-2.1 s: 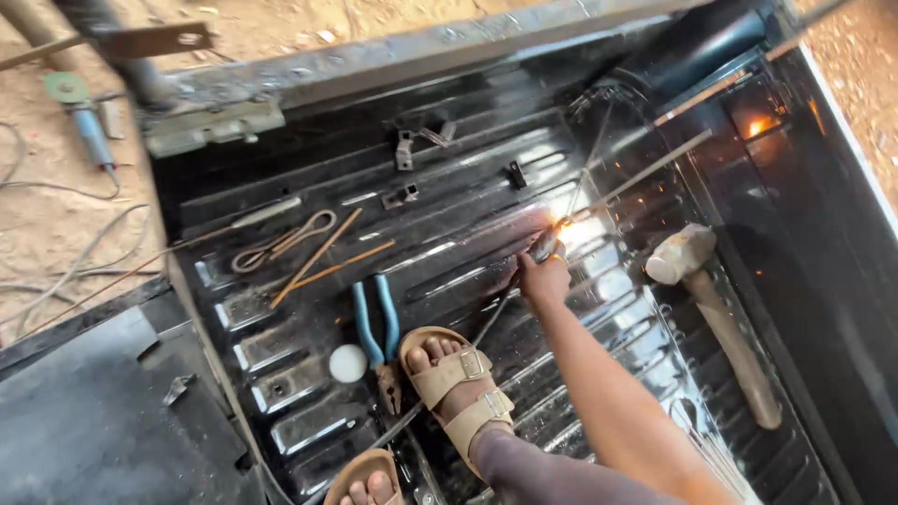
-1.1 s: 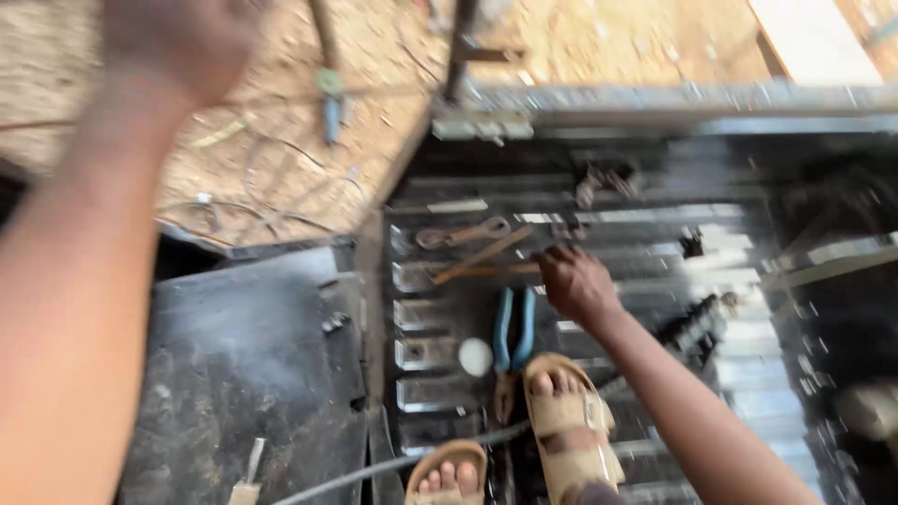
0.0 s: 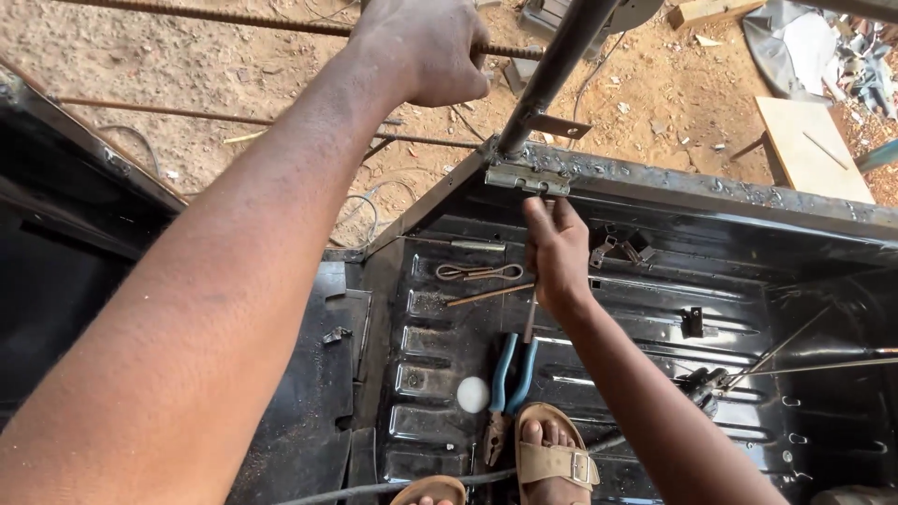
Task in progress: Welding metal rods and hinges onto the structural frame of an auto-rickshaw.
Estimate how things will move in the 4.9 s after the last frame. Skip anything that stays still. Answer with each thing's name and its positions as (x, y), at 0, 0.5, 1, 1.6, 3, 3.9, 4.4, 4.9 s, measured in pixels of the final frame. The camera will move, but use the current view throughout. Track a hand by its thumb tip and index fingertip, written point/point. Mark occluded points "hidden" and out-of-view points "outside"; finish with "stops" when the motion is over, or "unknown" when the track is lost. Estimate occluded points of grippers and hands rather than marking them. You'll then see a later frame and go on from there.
short rusty rebar piece: (536, 292) (529, 291) (511, 264) (493, 79) (496, 101) (494, 102) (501, 85) (500, 74)
welded rebar door frame: (288, 73) (274, 71) (271, 70) (257, 79) (278, 76) (283, 74) (307, 80) (300, 73)
left hand: (468, 80)/(460, 72) (462, 77)/(458, 70) (473, 75)/(477, 62) (462, 104)/(508, 11) (424, 69)/(416, 47) (524, 89)/(498, 69) (510, 92)/(492, 77) (509, 87)/(490, 70)
right hand: (538, 201)/(532, 203) (522, 197)/(507, 211) (481, 227)/(473, 238) (519, 11)/(532, 2) (517, 41)/(534, 34) (509, 32)/(520, 31) (621, 332)/(643, 330) (671, 402)/(680, 427)

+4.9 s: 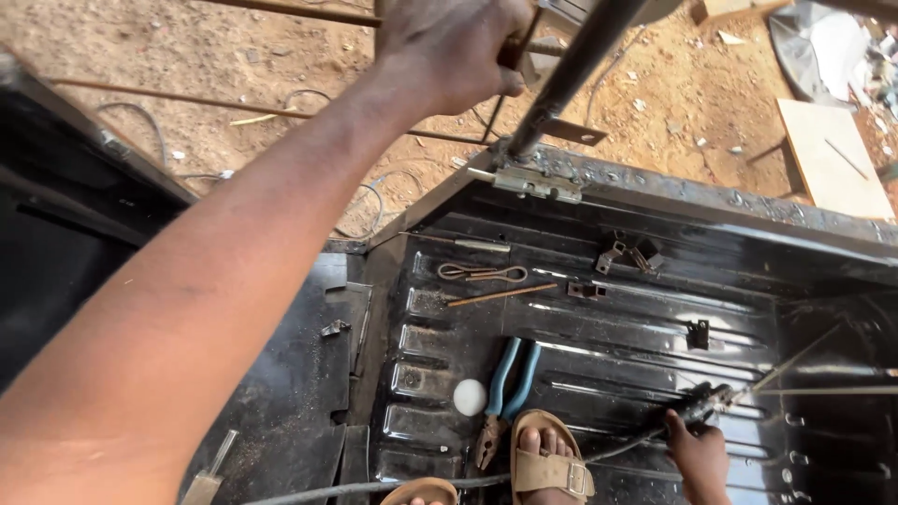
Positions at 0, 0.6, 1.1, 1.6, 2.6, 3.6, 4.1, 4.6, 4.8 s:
welding electrode holder with electrode: (704, 408) (721, 391) (799, 412) (892, 449) (885, 391) outside (875, 396) (842, 419) (650, 362)
short rusty rebar piece: (514, 70) (514, 68) (510, 71) (512, 69) (513, 70) (516, 66) (517, 63) (508, 42) (509, 28)
welded rebar door frame: (302, 63) (303, 63) (298, 63) (296, 63) (308, 59) (299, 63) (300, 63) (304, 49) (308, 37)
left hand: (521, 86)/(501, 67) (523, 82)/(503, 62) (520, 87)/(499, 67) (520, 85)/(497, 68) (516, 85)/(492, 66) (518, 92)/(495, 66) (519, 92)/(502, 57) (522, 52)/(500, 6) (523, 46)/(503, 11)
right hand: (671, 413)/(679, 439) (702, 413)/(699, 404) (776, 406)/(769, 394) outside (779, 423)/(870, 331) (871, 412)/(880, 374) (783, 435)/(851, 389) (758, 424)/(805, 376) (614, 383)/(658, 333)

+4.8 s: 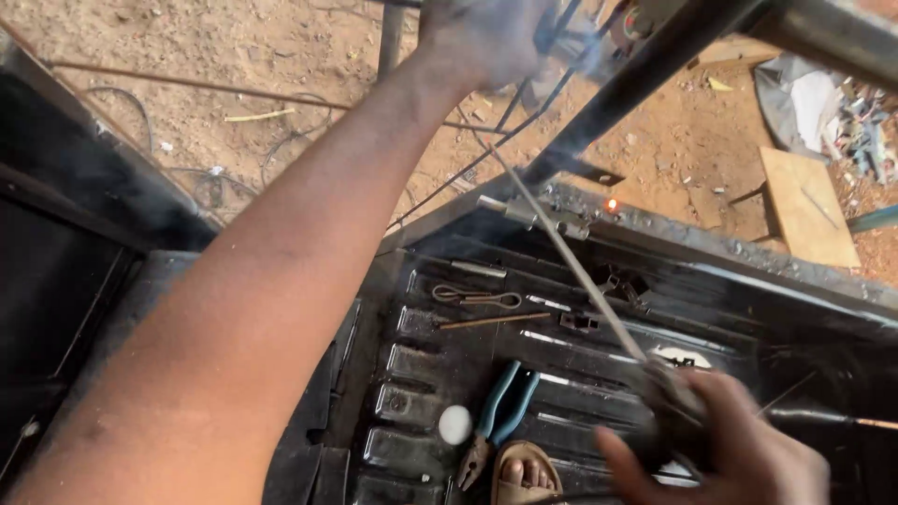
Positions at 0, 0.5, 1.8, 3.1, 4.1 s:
welding electrode holder with electrode: (676, 414) (590, 327) (543, 325) stops
welded rebar door frame: (337, 50) (322, 46) (298, 40) stops
left hand: (550, 83)/(533, 47) (545, 73)/(533, 42) (550, 83)/(533, 57) (533, 53)/(536, 53) (548, 77)/(533, 53)
right hand: (624, 426)/(670, 378) (545, 338)/(588, 324) (518, 345)/(559, 315) stops

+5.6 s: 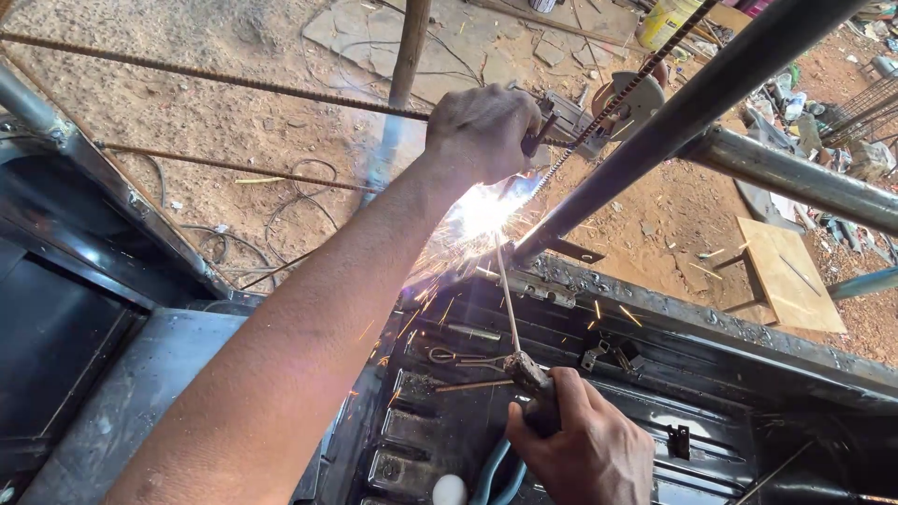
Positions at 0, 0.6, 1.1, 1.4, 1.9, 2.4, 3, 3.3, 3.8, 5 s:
welding electrode holder with electrode: (535, 387) (568, 439) (594, 458) (611, 471) (647, 498) (644, 483) (621, 479) (580, 480) outside (621, 491)
short rusty rebar piece: (530, 154) (528, 166) (523, 199) (519, 200) stops
welded rebar door frame: (323, 137) (320, 140) (318, 155) (318, 161) stops
left hand: (530, 162)/(518, 153) (533, 174)/(521, 152) (541, 197)/(522, 187) (539, 153)/(510, 163) (513, 156)/(493, 155) (511, 154)/(491, 157) (522, 158)/(494, 157) (514, 154)/(489, 158) (512, 152)/(489, 156) (527, 160)/(485, 147)
right hand: (508, 407)/(548, 371) (535, 457)/(565, 409) unknown

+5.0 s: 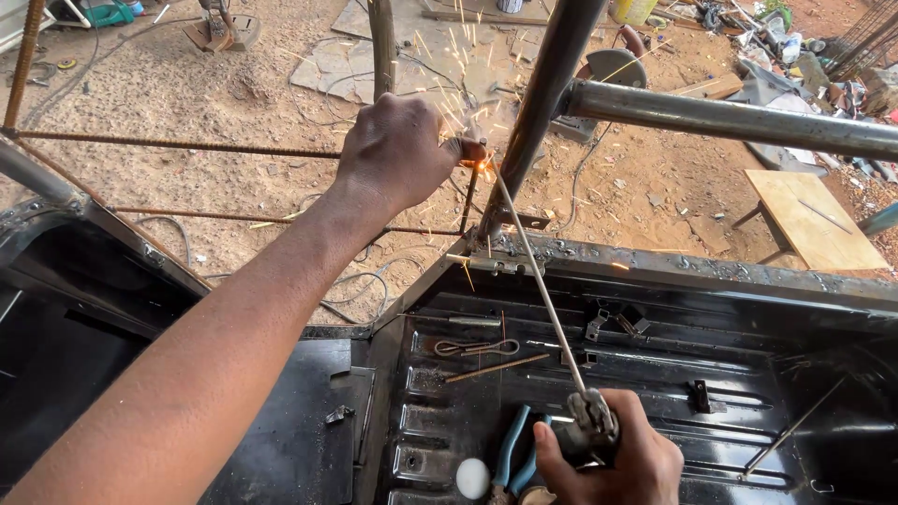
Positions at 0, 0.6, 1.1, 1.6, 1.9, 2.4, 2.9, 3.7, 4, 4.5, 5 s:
welding electrode holder with electrode: (592, 426) (587, 417) (588, 414) (587, 414) (562, 458) (460, 488) (407, 368) (405, 345) (402, 345) (472, 331) (452, 371)
short rusty rebar piece: (471, 188) (471, 190) (469, 195) (470, 192) (471, 190) (467, 157) stops
welded rebar door frame: (278, 185) (279, 185) (278, 186) (278, 186) (277, 185) (271, 174) (260, 166) stops
left hand: (460, 145)/(423, 142) (487, 152)/(422, 147) (486, 147)/(443, 125) (475, 146)/(425, 150) (445, 141)/(428, 142) (355, 146)/(354, 157) (343, 125)/(350, 137) (343, 132)/(354, 138) (340, 130)/(353, 137) (343, 130)/(352, 135) (336, 134)/(353, 139)
right hand: (542, 424)/(580, 401) (537, 419)/(575, 401) (538, 421)/(577, 404) (540, 423)/(574, 401) (528, 469)/(554, 431) (474, 488)/(476, 456) (397, 393)/(410, 359) (385, 372)/(402, 338) (392, 370)/(407, 345) (448, 352)/(446, 343) (417, 398)/(436, 373)

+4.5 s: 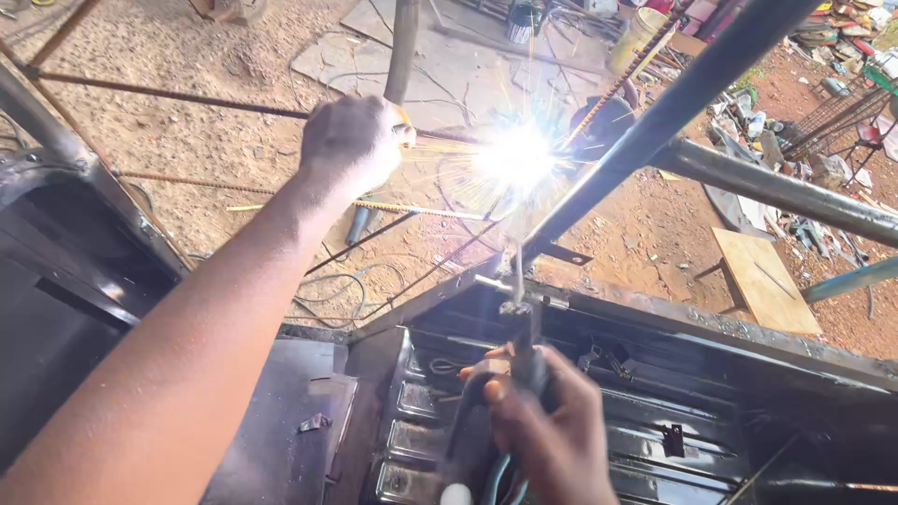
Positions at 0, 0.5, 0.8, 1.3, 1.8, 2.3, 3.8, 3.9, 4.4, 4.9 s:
welding electrode holder with electrode: (523, 358) (500, 396) (507, 374) (516, 374) (522, 377) (518, 382) (469, 378) (457, 379) (452, 423) (467, 377)
right hand: (499, 376)/(492, 366) (463, 420)/(480, 396) (473, 397)/(484, 385) (479, 399)/(487, 388) (482, 400)/(489, 389) (483, 403)/(490, 384) (469, 407)/(485, 390) (463, 408)/(483, 393) (445, 438)/(463, 413) (454, 395)/(476, 382)

